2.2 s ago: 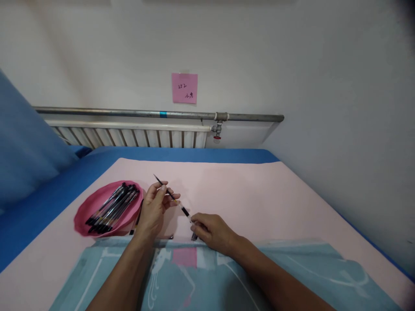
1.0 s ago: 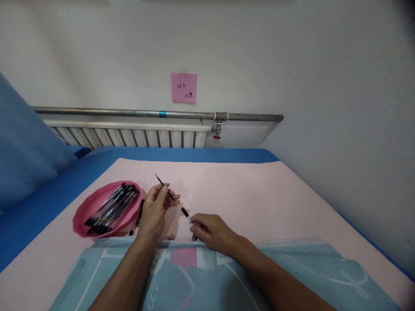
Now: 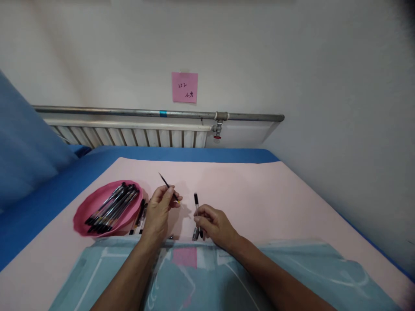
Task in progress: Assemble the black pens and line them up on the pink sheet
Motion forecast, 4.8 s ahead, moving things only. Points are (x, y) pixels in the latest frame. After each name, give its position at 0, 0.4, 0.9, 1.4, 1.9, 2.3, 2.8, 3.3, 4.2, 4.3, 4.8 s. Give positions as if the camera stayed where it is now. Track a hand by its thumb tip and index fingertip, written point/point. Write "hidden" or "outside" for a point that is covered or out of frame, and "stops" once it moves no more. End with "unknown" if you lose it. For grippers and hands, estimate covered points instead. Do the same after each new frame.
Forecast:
clear pen barrel with black grip: (198, 214) (198, 214) (200, 212) (198, 214) (193, 217) (193, 217) (192, 217) (192, 218) (195, 214) (195, 214) (175, 205)
black ink refill: (171, 189) (182, 192) (189, 196) (168, 187) (176, 188) (178, 188) (178, 187) (180, 189) (191, 199) (191, 199) hidden
left hand: (173, 188)/(174, 188) (187, 195)/(187, 195) (196, 203)/(194, 209) (178, 190)/(176, 192) (184, 194)/(184, 194) (183, 195)/(185, 194) (184, 194)/(185, 194) (185, 195)/(186, 197) (195, 204)/(197, 203) (194, 203)/(197, 202) (173, 189)/(175, 191)
right hand: (195, 218)/(196, 220) (196, 219)/(198, 221) (197, 215)/(197, 217) (196, 218)/(197, 220) (194, 224)/(195, 226) (194, 225)/(196, 228) (193, 226)/(197, 229) (193, 225)/(197, 229) (194, 220)/(197, 224) (194, 221)/(196, 225) (192, 219)/(184, 209)

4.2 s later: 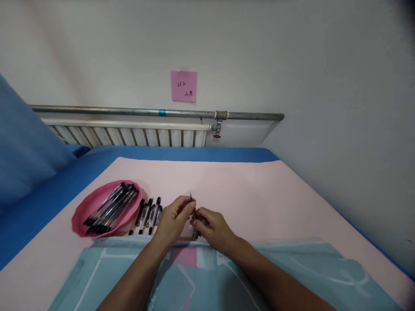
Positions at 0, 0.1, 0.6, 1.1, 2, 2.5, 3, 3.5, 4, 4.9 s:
clear pen barrel with black grip: (195, 214) (195, 214) (174, 205) (172, 206) (170, 206) (158, 203) (156, 203) (158, 201) (161, 201) (190, 212)
clear and black pen cap: (195, 235) (195, 235) (195, 235) (197, 228) (199, 220) (205, 228) (203, 223) (201, 225) (198, 228) (198, 228)
small metal pen tip: (171, 237) (171, 237) (171, 237) (171, 237) (171, 237) (171, 237) (171, 237) hidden hidden (205, 198)
left hand: (195, 204)/(197, 203) (194, 203)/(197, 202) (173, 189)/(175, 191) (173, 189)/(174, 191) (171, 189)/(171, 195) (162, 186)/(164, 185) (158, 186)/(161, 186) (163, 187)/(167, 188) (168, 189)/(169, 196) (198, 208)/(199, 216)
right hand: (194, 220)/(197, 225) (194, 221)/(196, 225) (192, 219)/(184, 209) (193, 226)/(186, 228) (200, 221)/(200, 223) (206, 207)/(203, 211) (204, 225)/(200, 222) (177, 238)/(168, 239) (179, 241)/(176, 242) (210, 197)/(206, 194)

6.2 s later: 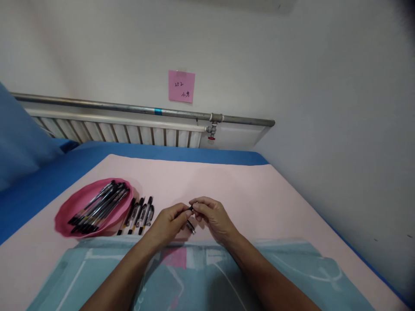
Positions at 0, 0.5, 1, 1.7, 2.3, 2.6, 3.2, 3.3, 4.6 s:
clear pen barrel with black grip: (182, 214) (182, 214) (184, 215) (182, 216) (182, 216) (182, 216) (173, 210) (172, 208) (180, 216)
clear and black pen cap: (191, 227) (191, 227) (191, 227) (191, 227) (191, 227) (191, 227) (191, 227) (186, 223) (194, 203)
small metal pen tip: (192, 206) (193, 207) (194, 206) (193, 207) (193, 206) (193, 206) (184, 198) (184, 197) hidden
left hand: (191, 211)/(195, 217) (193, 212)/(193, 219) (193, 215)/(195, 218) (192, 216)/(194, 218) (193, 216)/(196, 217) (193, 215)/(194, 220) (183, 207)/(184, 209) (181, 204)/(183, 209) (190, 216)/(188, 220)
right hand: (194, 204)/(190, 203) (194, 204)/(194, 207) (194, 203)/(191, 205) (195, 203)/(194, 207) (194, 204)/(191, 205) (194, 204)/(190, 204) (190, 208)/(189, 211) (187, 224)/(186, 223) (198, 200)/(201, 195)

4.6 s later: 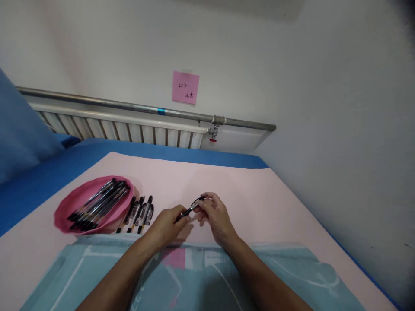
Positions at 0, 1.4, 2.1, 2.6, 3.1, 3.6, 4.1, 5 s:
clear pen barrel with black grip: (180, 216) (180, 218) (181, 219) (179, 213) (112, 187) (104, 202) stops
clear and black pen cap: (196, 203) (190, 211) (189, 215) (186, 207) (120, 179) hidden hidden hidden
clear pen barrel with black grip: (145, 214) (145, 214) (145, 214) (145, 214) (145, 214) hidden hidden (151, 203)
bunch of loose black pen parts: (135, 214) (135, 214) (135, 214) (135, 214) (135, 214) (135, 214) (136, 208) (146, 207)
left hand: (190, 217)/(188, 220) (191, 218)/(187, 221) (184, 221)/(186, 220) (187, 213)/(185, 214) (115, 185)/(116, 184) (146, 191)/(147, 190) (161, 213)/(155, 200) (151, 214)/(148, 201)
right hand: (199, 200)/(201, 196) (192, 212)/(194, 206) (189, 216)/(188, 212) (194, 201)/(191, 201) (191, 207)/(190, 208) (190, 210)/(189, 210) (190, 213)/(188, 212) (190, 218)/(186, 217)

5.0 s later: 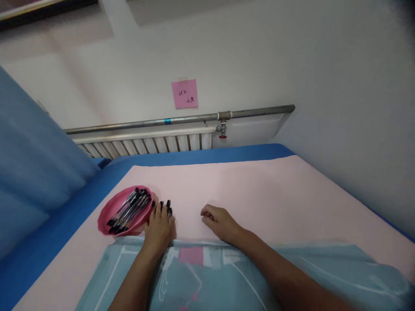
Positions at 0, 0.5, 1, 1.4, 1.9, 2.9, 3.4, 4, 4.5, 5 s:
clear pen barrel with black grip: (169, 207) (183, 208) (206, 208) (203, 217) (203, 217) (208, 215) (209, 214) (207, 208) (196, 203) (195, 203)
black ink refill: hidden hidden hidden (207, 213) (207, 213) hidden hidden hidden (213, 222) (213, 225)
clear and black pen cap: (171, 213) (185, 213) (211, 215) (209, 217) (210, 210) hidden hidden hidden hidden hidden
bunch of loose black pen parts: (161, 211) (176, 210) (203, 207) (198, 211) (189, 209) (177, 205) stops
left hand: (170, 217)/(166, 205) (182, 219)/(181, 205) (211, 220)/(207, 206) (194, 212)/(197, 201) (188, 212)/(195, 202) (204, 215)/(206, 213) (204, 213)/(204, 205) (201, 209)/(202, 210) (197, 203)/(195, 209) (196, 203)/(193, 201)
right hand: (204, 218)/(201, 218) (204, 219)/(200, 218) (216, 209)/(213, 209) (209, 213)/(208, 209) (211, 213)/(207, 209) (211, 212)/(207, 211) (211, 210)/(211, 212) (211, 209)/(212, 212) (211, 211)/(213, 213) (211, 213)/(209, 213)

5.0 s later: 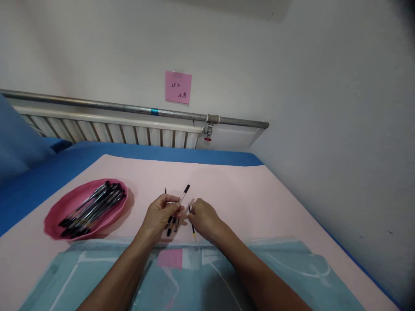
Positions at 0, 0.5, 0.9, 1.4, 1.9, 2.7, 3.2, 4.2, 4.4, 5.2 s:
clear pen barrel with black grip: (180, 202) (179, 203) (178, 202) (174, 203) (181, 211) (181, 211) (183, 214) (179, 211) (181, 214) (184, 220)
black ink refill: (193, 224) (191, 223) (185, 211) (213, 190) (212, 192) (214, 193) (199, 204) hidden hidden hidden
small metal pen tip: (194, 225) (194, 225) (194, 225) (194, 225) (194, 225) (194, 225) hidden hidden (201, 207) (199, 211)
left hand: (182, 202)/(177, 200) (180, 203)/(177, 201) (177, 202)/(174, 198) (178, 199)/(184, 198) (189, 208)/(194, 209) (188, 208)/(194, 210) (191, 212)/(194, 217) (184, 205)/(189, 209) (189, 211)/(191, 219) (190, 218)/(192, 226)
right hand: (192, 212)/(190, 212) (190, 214)/(189, 213) (185, 214)/(186, 208) (217, 185)/(218, 188) (219, 186)/(220, 188) (221, 188)/(222, 188) (199, 205)/(196, 204) (196, 215)/(193, 217) (203, 205)/(202, 204) (202, 212)/(199, 208)

